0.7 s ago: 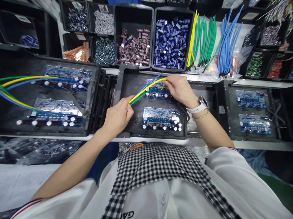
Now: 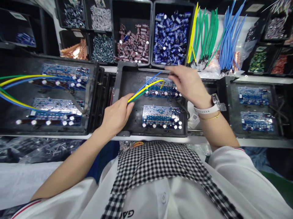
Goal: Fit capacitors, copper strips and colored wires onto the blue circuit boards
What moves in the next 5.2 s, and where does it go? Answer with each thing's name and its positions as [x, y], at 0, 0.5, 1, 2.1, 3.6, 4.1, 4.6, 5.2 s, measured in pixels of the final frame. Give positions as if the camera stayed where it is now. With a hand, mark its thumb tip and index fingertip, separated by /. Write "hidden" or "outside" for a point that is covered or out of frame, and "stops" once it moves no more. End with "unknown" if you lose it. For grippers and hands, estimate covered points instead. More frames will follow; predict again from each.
yellow, green and blue wire bunch: [143, 89] [143, 90] [141, 91] [135, 103] stops
yellow, green and blue wire bunch: hidden hidden hidden hidden outside outside [200, 75] [186, 83]
left hand: [131, 104]/[133, 95] [130, 109]/[132, 102] [128, 110]/[130, 109] [128, 111]/[125, 108] [136, 75]/[139, 72] [206, 50]/[198, 64] [160, 85]/[143, 94] [128, 64]/[139, 81]
right hand: [165, 78]/[159, 75] [170, 84]/[167, 84] [170, 85]/[168, 87] [194, 56]/[194, 55] outside/[262, 9] [203, 48]/[197, 63] [187, 93]/[193, 76] [169, 98]/[172, 100]

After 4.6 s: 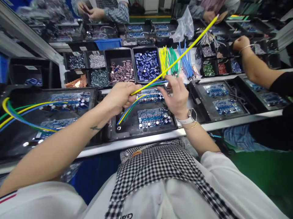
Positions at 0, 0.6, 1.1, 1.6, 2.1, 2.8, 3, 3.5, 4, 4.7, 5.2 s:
yellow, green and blue wire bunch: [163, 76] [167, 81] [156, 99] [148, 105] [151, 97] [146, 101] [146, 101] [143, 103] [144, 105] [138, 106] [6, 120]
left hand: [143, 86]/[134, 93] [122, 79]/[131, 89] [131, 88]/[130, 97] [132, 94]/[123, 97] [134, 88]/[130, 99] [132, 90]/[132, 96] [133, 90]/[133, 96] [130, 92]/[128, 98] [135, 94]/[134, 97] [127, 94]/[130, 94] [118, 113]/[111, 105]
right hand: [160, 88]/[161, 79] [152, 96]/[156, 99] [144, 111]/[150, 117] [156, 109]/[153, 118] [157, 109]/[160, 113] [151, 117]/[153, 119] [150, 118]/[153, 120] [151, 115]/[156, 111] [156, 110]/[161, 115] [153, 116]/[155, 110] [171, 104]/[169, 105]

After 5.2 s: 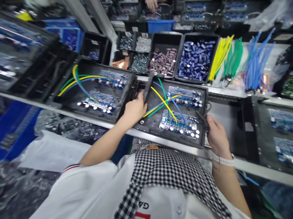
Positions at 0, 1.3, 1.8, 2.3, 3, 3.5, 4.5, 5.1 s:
black tray with two blue circuit boards: [172, 111] [87, 90] [89, 85] [112, 95] stops
black tray with two blue circuit boards: [94, 90] outside hidden hidden hidden hidden hidden hidden
left hand: [145, 103]/[142, 93] [48, 74]/[50, 66] unknown
right hand: [206, 116]/[202, 114] [115, 94]/[121, 92] [115, 90]/[124, 90] [193, 77]/[187, 76] [197, 73]/[198, 67] [195, 99]/[191, 97] [191, 99]/[191, 99] [194, 104]/[192, 103]

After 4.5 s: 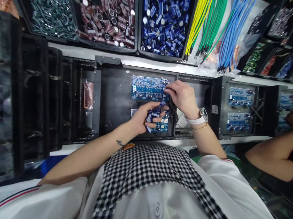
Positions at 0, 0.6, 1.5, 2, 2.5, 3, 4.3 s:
handful of blue capacitors: [155, 116] [155, 118] [158, 122] [158, 120] [159, 116] [147, 131] [155, 152]
left hand: [160, 102]/[167, 107] [161, 108]/[168, 110] [163, 109]/[167, 114] [164, 109]/[168, 110] [166, 120]/[166, 117] [158, 117]/[160, 123] [160, 149]/[165, 146]
right hand: [166, 90]/[165, 89] [169, 98]/[167, 96] [173, 93]/[170, 93] [169, 94]/[169, 94] [167, 113]/[163, 107] [173, 100]/[173, 99] [165, 126]/[165, 122]

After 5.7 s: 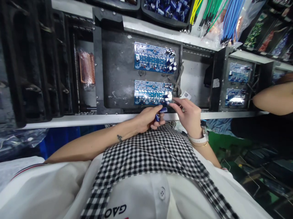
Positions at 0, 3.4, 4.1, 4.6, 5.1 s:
handful of blue capacitors: [161, 112] [180, 105] [172, 103] [171, 102] hidden
handful of brown capacitors: hidden hidden [146, 102] [144, 100] [132, 100]
right hand: [169, 108]/[170, 101] [179, 107]/[177, 102] [172, 104]/[175, 104] [172, 107]/[171, 105] [150, 82]/[145, 77]

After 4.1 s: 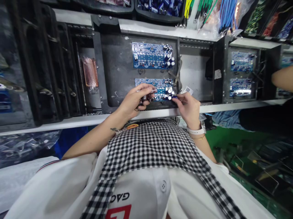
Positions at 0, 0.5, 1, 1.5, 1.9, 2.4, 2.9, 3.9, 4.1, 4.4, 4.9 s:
handful of brown capacitors: [146, 97] [144, 96] [133, 96] [126, 83] [128, 85] [119, 87] [118, 85] [115, 88] [114, 87] [114, 87] [112, 85]
left hand: [156, 90]/[155, 89] [154, 89]/[152, 90] [137, 79]/[144, 89] [130, 69]/[135, 74] [130, 73]/[137, 70] [122, 73]/[126, 74] [117, 72]/[123, 74] [117, 75]/[119, 78] [117, 74]/[116, 77] [117, 74]/[118, 74] [115, 68]/[117, 75]
right hand: [174, 99]/[176, 99] [173, 102]/[173, 100] [149, 77]/[143, 73] [150, 62]/[144, 63] [143, 64]/[135, 57] [137, 61]/[134, 62] [131, 64]/[123, 60] [125, 61]/[125, 62] [124, 61]/[125, 62] [123, 61]/[124, 62] [120, 66]/[117, 62]

